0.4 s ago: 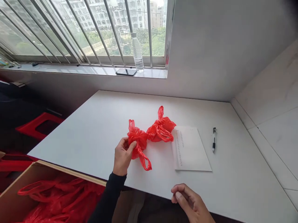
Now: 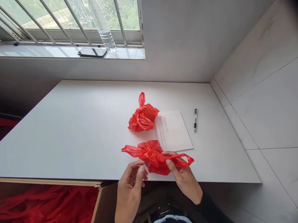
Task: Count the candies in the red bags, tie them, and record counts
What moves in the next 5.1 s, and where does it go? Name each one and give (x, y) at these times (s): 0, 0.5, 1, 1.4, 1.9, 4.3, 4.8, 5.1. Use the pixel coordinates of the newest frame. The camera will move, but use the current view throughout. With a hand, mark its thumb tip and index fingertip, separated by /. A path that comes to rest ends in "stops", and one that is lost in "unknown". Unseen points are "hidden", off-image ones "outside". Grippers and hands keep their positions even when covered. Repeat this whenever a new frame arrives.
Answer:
red plastic bag: (155, 157) (157, 158) (165, 161) (165, 162) (167, 157) outside hidden hidden
left hand: (144, 166)/(142, 159) (133, 155)/(135, 153) (140, 151)/(145, 158) (142, 151)/(142, 156) (147, 154)/(147, 147) outside unknown
right hand: (168, 160)/(163, 153) (182, 154)/(169, 151) (189, 147)/(179, 156) (187, 146)/(188, 160) (195, 143)/(184, 143) unknown

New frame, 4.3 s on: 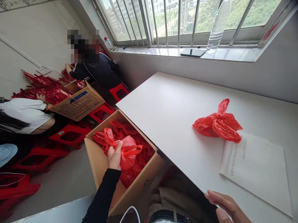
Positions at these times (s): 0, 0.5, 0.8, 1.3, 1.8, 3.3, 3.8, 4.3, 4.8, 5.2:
red plastic bag: (219, 125) (219, 125) (219, 125) (221, 116) (216, 147) (219, 159) (227, 163) (223, 170) (227, 176) (220, 174)

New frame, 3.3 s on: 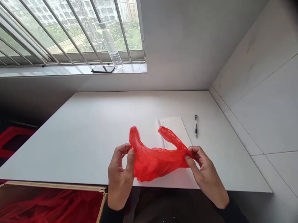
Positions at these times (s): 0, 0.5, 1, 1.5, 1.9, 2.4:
red plastic bag: (156, 161) (159, 162) (161, 168) (162, 174) (161, 173) (154, 170)
left hand: (135, 151)/(133, 146) (138, 161)/(137, 153) (144, 176)/(136, 174) (135, 174)/(138, 172) (155, 172)/(145, 168) (136, 168)/(138, 166)
right hand: (186, 155)/(186, 157) (201, 170)/(202, 158) (166, 188)/(165, 178) (180, 186)/(171, 178) (181, 176)/(173, 171) (172, 173)/(166, 172)

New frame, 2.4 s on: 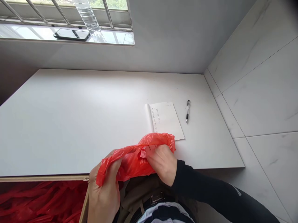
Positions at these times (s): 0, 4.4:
red plastic bag: (140, 159) (154, 155)
left hand: (117, 160)/(119, 157) (145, 154)/(147, 157)
right hand: (159, 159)/(153, 159) (176, 147)/(172, 150)

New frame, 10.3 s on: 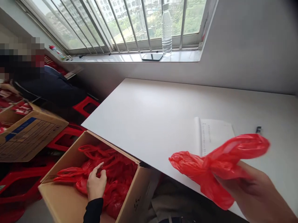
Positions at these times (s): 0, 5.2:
left hand: (106, 163)/(105, 162) (229, 134)/(226, 142)

